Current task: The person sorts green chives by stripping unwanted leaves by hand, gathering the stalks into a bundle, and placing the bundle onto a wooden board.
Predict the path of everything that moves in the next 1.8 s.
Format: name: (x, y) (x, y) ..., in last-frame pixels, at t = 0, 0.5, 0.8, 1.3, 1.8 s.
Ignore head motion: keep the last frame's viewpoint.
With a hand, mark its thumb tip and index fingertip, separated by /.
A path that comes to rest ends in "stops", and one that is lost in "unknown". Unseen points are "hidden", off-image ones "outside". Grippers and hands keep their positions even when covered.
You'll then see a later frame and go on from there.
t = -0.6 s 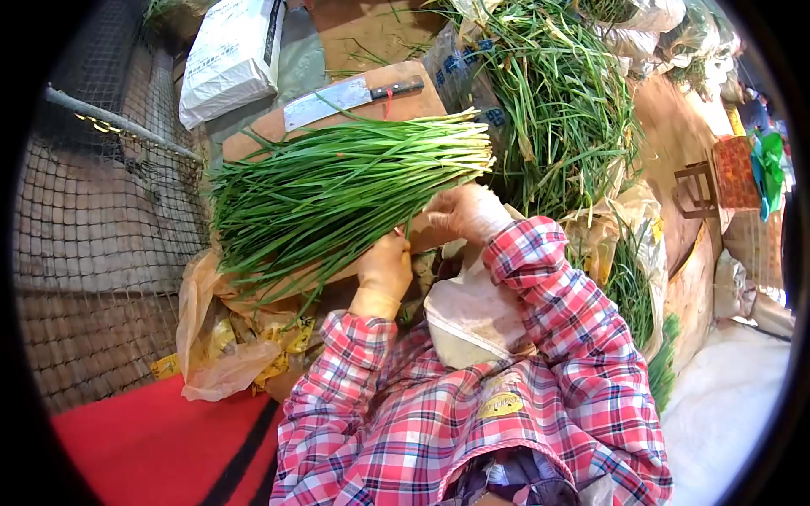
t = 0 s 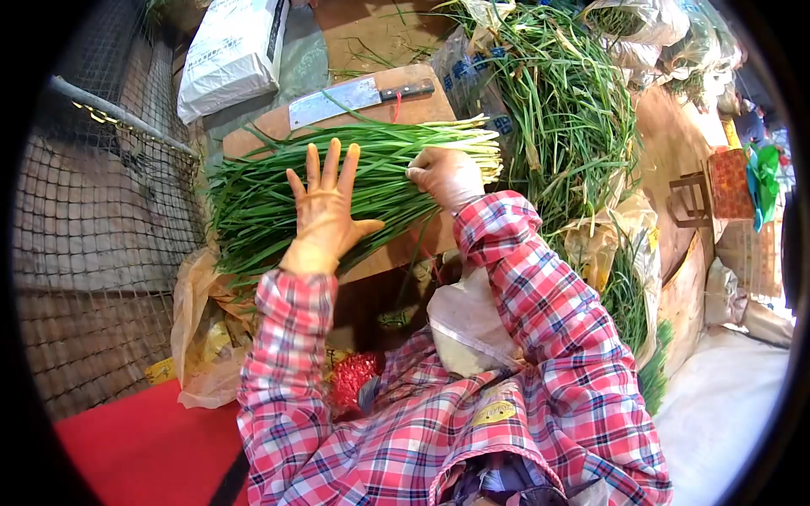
right hand: (414, 176)/(424, 170) (397, 236)/(406, 232) (357, 208)/(381, 212) (405, 285)/(403, 282) (447, 198)/(454, 203)

